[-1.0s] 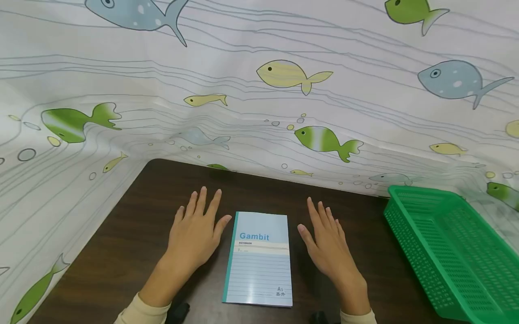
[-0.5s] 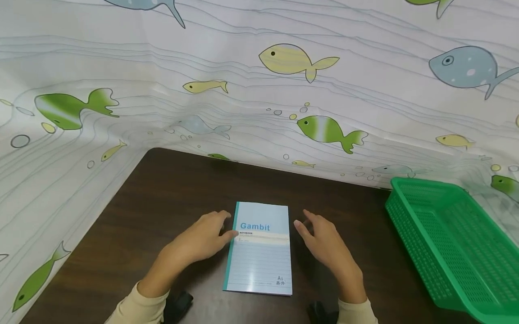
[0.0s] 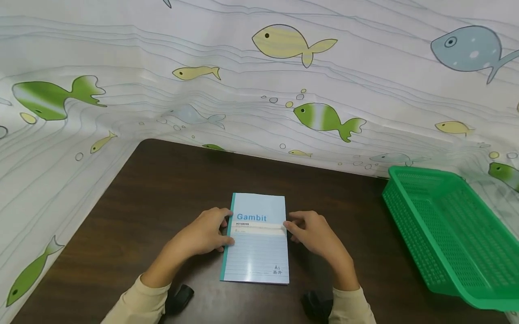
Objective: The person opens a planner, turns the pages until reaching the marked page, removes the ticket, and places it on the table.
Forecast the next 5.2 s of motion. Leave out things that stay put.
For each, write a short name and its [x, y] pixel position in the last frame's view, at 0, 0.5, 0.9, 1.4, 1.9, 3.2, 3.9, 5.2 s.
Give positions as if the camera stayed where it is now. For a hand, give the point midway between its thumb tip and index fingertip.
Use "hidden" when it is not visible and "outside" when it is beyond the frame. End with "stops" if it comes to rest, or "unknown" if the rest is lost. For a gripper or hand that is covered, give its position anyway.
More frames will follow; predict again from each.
light blue Gambit notebook: [257, 238] [257, 235] [256, 234] [254, 232] [250, 234] [228, 227] stops
left hand: [229, 230] [227, 228] [227, 228] [227, 227] [225, 224] [187, 204] [164, 216] [175, 229]
right hand: [283, 223] [282, 226] [278, 227] [269, 218] [253, 213] [254, 219] [271, 223] [262, 209]

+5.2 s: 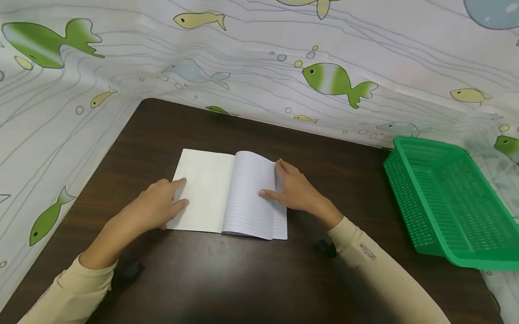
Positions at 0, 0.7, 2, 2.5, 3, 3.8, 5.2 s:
left hand: [180, 192] [182, 192] [176, 194] [172, 195] [168, 190] [168, 192] [163, 187]
right hand: [265, 177] [260, 182] [257, 167] [261, 165] [248, 167] [218, 170] [227, 171]

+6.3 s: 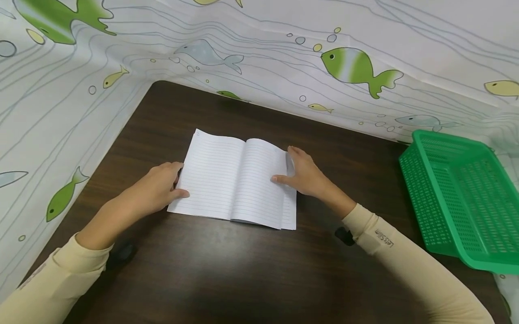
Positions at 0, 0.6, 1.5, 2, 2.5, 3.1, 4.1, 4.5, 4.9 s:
right hand: [277, 163] [274, 170] [285, 164] [279, 167] [261, 159] [249, 155] [217, 161] [208, 167] [202, 165]

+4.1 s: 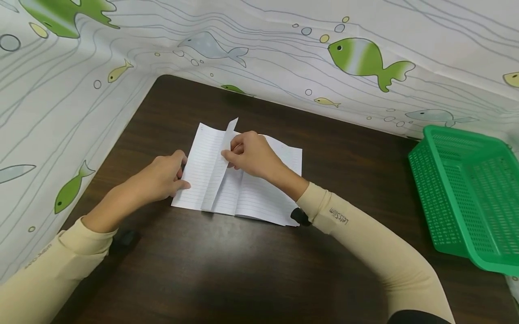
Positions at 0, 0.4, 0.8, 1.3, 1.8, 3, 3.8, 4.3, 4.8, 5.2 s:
right hand: [220, 156] [212, 162] [205, 160] [198, 163] [217, 158] [279, 162] [271, 160] [285, 133] [273, 135] [256, 135]

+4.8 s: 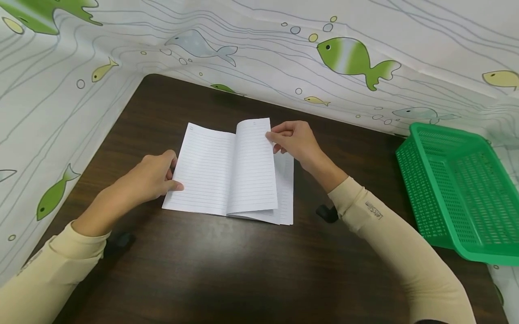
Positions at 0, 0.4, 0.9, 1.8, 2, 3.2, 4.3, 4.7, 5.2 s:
right hand: [264, 134] [247, 134] [229, 135] [191, 137] [194, 138] [266, 147] [272, 159] [268, 159] [269, 148]

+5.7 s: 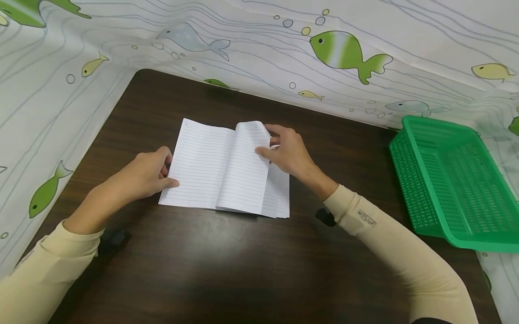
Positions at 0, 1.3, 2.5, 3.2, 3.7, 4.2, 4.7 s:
left hand: [167, 176] [167, 176] [163, 160] [164, 157] [169, 170] stops
right hand: [257, 138] [223, 134] [223, 142] [254, 148] [266, 154] [265, 155] [268, 143]

